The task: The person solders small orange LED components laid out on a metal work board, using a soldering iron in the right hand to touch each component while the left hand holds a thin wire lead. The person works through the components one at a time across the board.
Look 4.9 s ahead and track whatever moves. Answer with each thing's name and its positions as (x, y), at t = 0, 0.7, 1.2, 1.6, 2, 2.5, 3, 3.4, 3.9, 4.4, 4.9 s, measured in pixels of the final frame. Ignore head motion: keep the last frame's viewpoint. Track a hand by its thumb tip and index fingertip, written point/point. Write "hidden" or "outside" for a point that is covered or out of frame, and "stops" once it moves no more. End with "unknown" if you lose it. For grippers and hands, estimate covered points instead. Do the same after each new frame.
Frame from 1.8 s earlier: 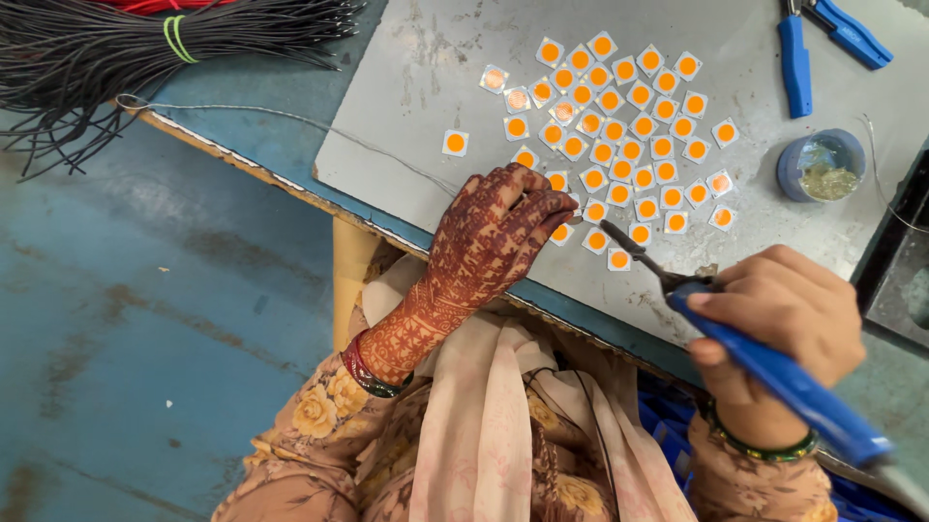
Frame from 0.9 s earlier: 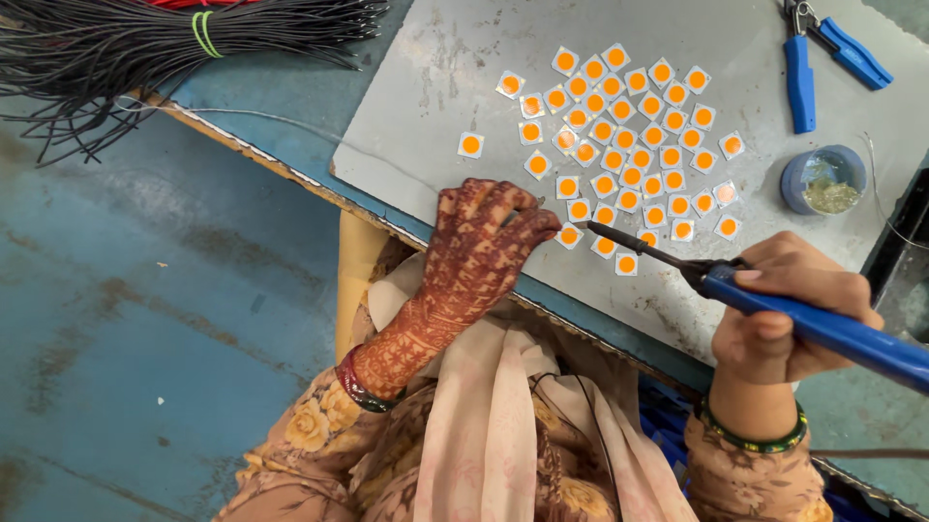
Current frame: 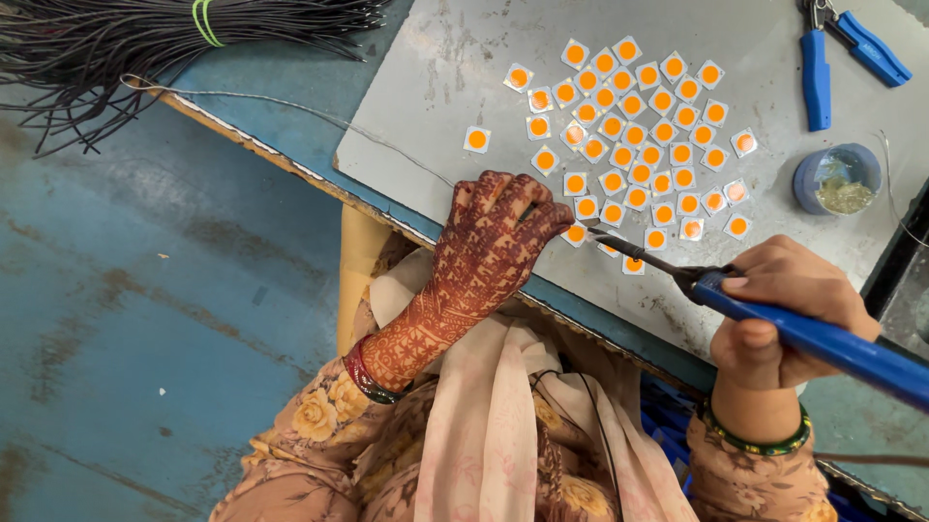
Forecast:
blue soldering iron: (769, 315) (740, 326) (735, 323) (705, 342) (777, 315) (684, 361) (664, 367) (731, 348) (742, 216) (760, 211) (749, 208)
thin silver solder wire: (341, 123) (310, 137) (313, 135) (300, 140) (281, 149) (277, 138) (271, 139) (273, 139) (276, 130) (327, 93) (329, 89)
left hand: (552, 230)/(563, 214) (523, 245)/(530, 233) (525, 242)/(533, 229) (522, 234)/(520, 222) (502, 236)/(499, 220) (498, 223)/(490, 212) (493, 225)/(487, 213) (494, 222)/(486, 212) (503, 193)/(504, 176) (557, 157)/(555, 142) (553, 152)/(553, 137)
right hand: (748, 336)/(763, 283) (730, 357)/(749, 301) (714, 346)/(730, 290) (655, 351)/(685, 296) (870, 382)/(827, 339) (628, 372)/(659, 313) (612, 378)/(643, 317) (755, 426)/(753, 341) (755, 258)/(776, 205) (739, 224)/(763, 188) (724, 215)/(749, 177)

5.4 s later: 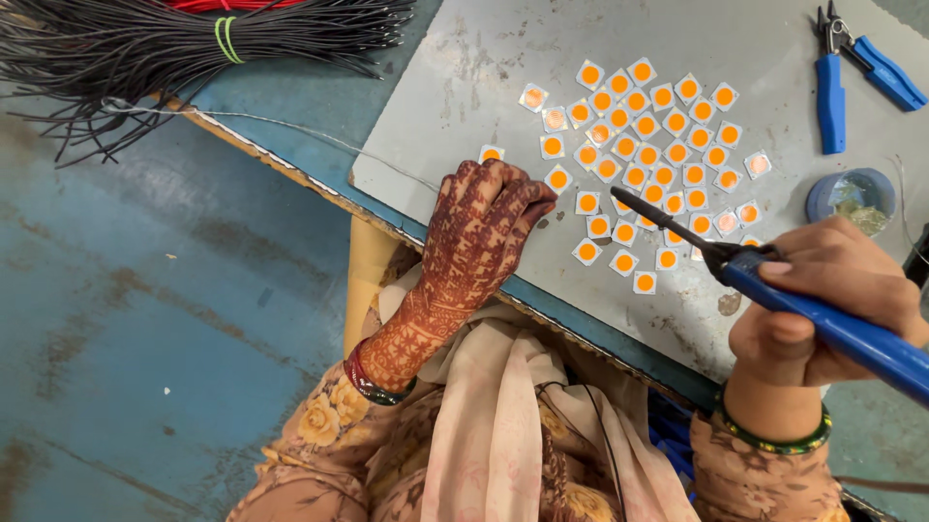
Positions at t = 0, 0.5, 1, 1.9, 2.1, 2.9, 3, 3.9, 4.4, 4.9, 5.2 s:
blue soldering iron: (777, 290) (748, 312) (747, 313) (769, 279) (759, 265) (732, 190) (729, 186) (705, 211) (728, 230) (720, 235) (714, 232)
thin silver solder wire: (331, 138) (334, 146) (334, 145) (320, 171) (309, 160) (302, 135) (307, 135) (309, 142) (324, 155) stops
left hand: (550, 205)/(547, 191) (555, 216)/(552, 202) (559, 214)/(555, 200) (537, 210)/(534, 192) (524, 194)/(525, 178) (507, 157)/(510, 143) (510, 155)/(512, 143) (510, 154)/(509, 139) (515, 182)/(514, 163) stops
right hand: (775, 326)/(810, 268) (706, 314)/(727, 271) (697, 312)/(720, 271) (766, 304)/(794, 254) (749, 284)/(771, 236) (717, 190)/(728, 158) (708, 190)/(721, 157) (681, 211)/(711, 178) (696, 232)/(717, 196) (682, 228)/(705, 197) (677, 230)/(698, 196)

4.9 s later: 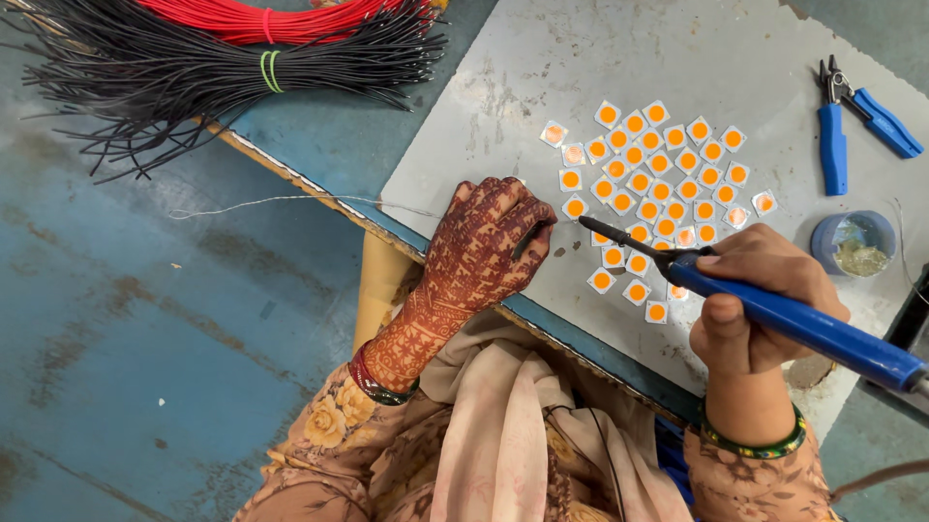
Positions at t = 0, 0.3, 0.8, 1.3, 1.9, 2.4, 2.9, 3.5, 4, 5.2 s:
blue soldering iron: (750, 300) (745, 297) (758, 301) (694, 256) (657, 232) (643, 234) (639, 247) (617, 260) (596, 264) (591, 275)
thin silver solder wire: (363, 200) (363, 199) (346, 226) (302, 270) (307, 236) (308, 238) (293, 256) (306, 265) (309, 264) (304, 283)
left hand: (544, 231)/(543, 214) (545, 230)/(544, 213) (514, 211)/(512, 199) (462, 201)/(461, 189) (474, 173)/(480, 161) (473, 175)/(479, 163) (457, 182)/(454, 168) (457, 197)/(459, 188) (454, 197)/(460, 189) (458, 202)/(452, 192)
right hand: (715, 292)/(733, 261) (710, 295)/(727, 259) (758, 319)/(762, 277) (673, 265)/(688, 227) (630, 231)/(650, 199) (608, 228)/(627, 204) (597, 247)/(626, 210) (580, 258)/(602, 224) (545, 259)/(570, 234) (541, 264)/(566, 242)

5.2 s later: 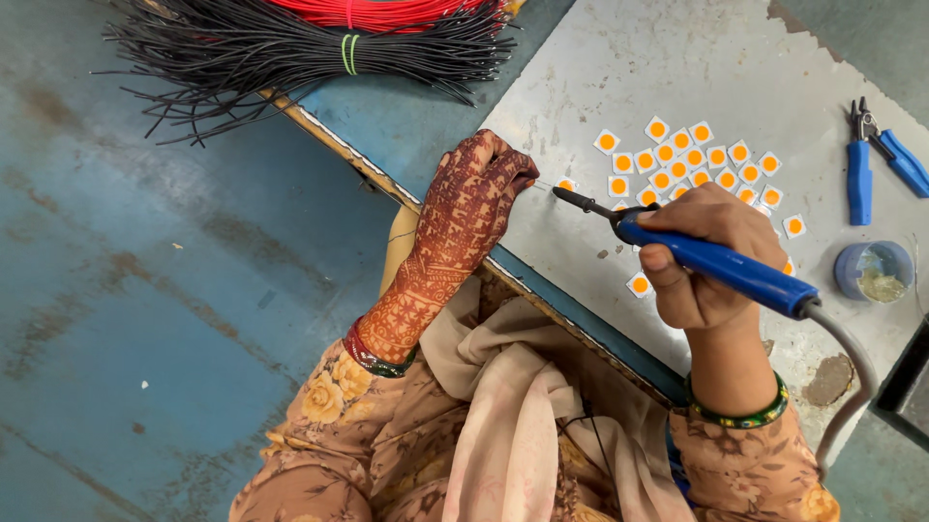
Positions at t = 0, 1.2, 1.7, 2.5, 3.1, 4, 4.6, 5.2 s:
blue soldering iron: (685, 249) outside outside outside outside outside outside outside
thin silver solder wire: (401, 235) hidden (573, 25) outside stops
orange square LED chip: (673, 293) (673, 293) (673, 293) (673, 293) (673, 293) (653, 262) hidden hidden
orange square LED chip: (680, 291) (680, 291) (680, 291) (680, 291) (680, 291) (668, 273) hidden hidden
orange square LED chip: hidden hidden hidden hidden hidden (928, 164) (928, 164) (910, 191)
left hand: (530, 183)/(527, 171) outside (639, 149)/(646, 132) (590, 38)/(609, 18) (612, 72)/(631, 27) (758, 236)/(806, 189) (815, 287)/(856, 260) (839, 217)/(868, 187)
right hand: (637, 235)/(657, 218) outside outside outside outside outside outside outside

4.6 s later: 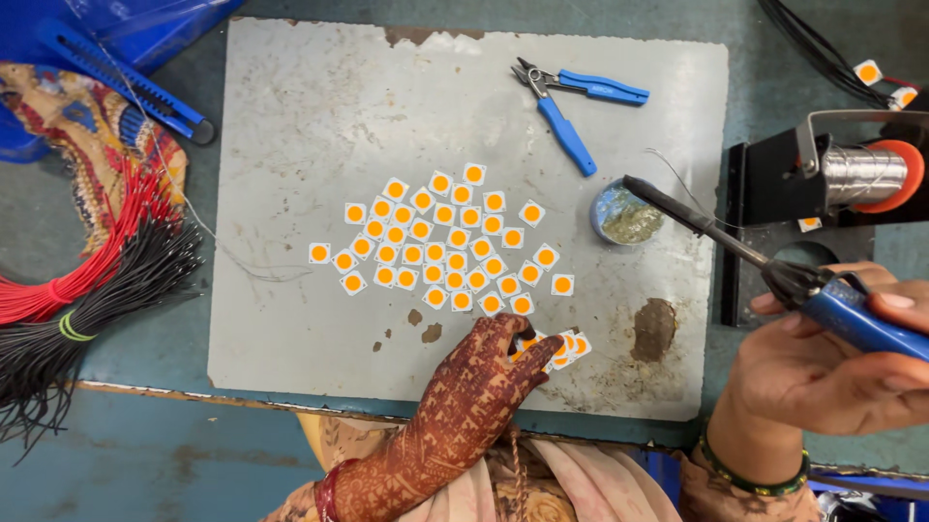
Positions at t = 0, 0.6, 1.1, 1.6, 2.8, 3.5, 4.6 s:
blue soldering iron: (816, 294) (789, 285) (727, 279) (718, 266) (747, 236) (675, 372) (623, 422)
thin silver solder wire: (200, 225) (200, 225) (200, 225) (200, 225) (200, 225) (250, 255) (301, 256)
orange square LED chip: (521, 304) (521, 311) (481, 351) stops
left hand: (537, 382)/(554, 345) (515, 323)/(520, 290) (457, 331)/(464, 301) (397, 324)/(420, 285) (407, 298)/(435, 265) (363, 355)/(366, 331) (468, 345)/(467, 325)
right hand: (911, 382)/(871, 306) (874, 363)/(839, 291) (794, 346)/(766, 287) (775, 335)/(755, 278) (812, 293)/(774, 263) (724, 433)/(735, 357) (603, 450)/(618, 381)

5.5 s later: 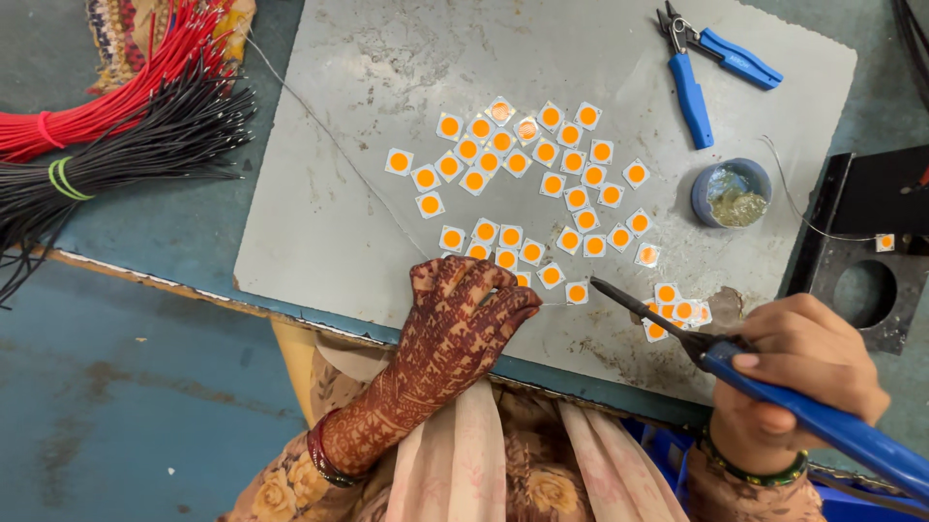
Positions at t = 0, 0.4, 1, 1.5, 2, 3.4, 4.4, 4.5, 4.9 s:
blue soldering iron: (758, 384) (756, 407) (743, 402) (728, 413) (738, 418) (741, 412) (748, 468) (811, 474) (789, 366)
thin silver solder wire: (363, 181) (374, 184) (374, 180) (373, 186) (373, 189) (348, 197) (346, 204) (345, 203) (360, 206)
left hand: (520, 318)/(529, 303) (530, 315)/(536, 298) (532, 309)/(538, 293) (532, 301)/(533, 281) (532, 298)/(533, 281) (520, 303)/(517, 290) (518, 306)/(516, 293) (518, 304)/(515, 294) (524, 319)/(526, 304)
right hand: (771, 428)/(764, 356) (765, 453)/(743, 377) (751, 443)/(727, 375) (743, 445)/(742, 392) (743, 449)/(737, 385) (763, 467)/(742, 386) outside/(748, 460) outside/(822, 459) (906, 431)/(844, 388)

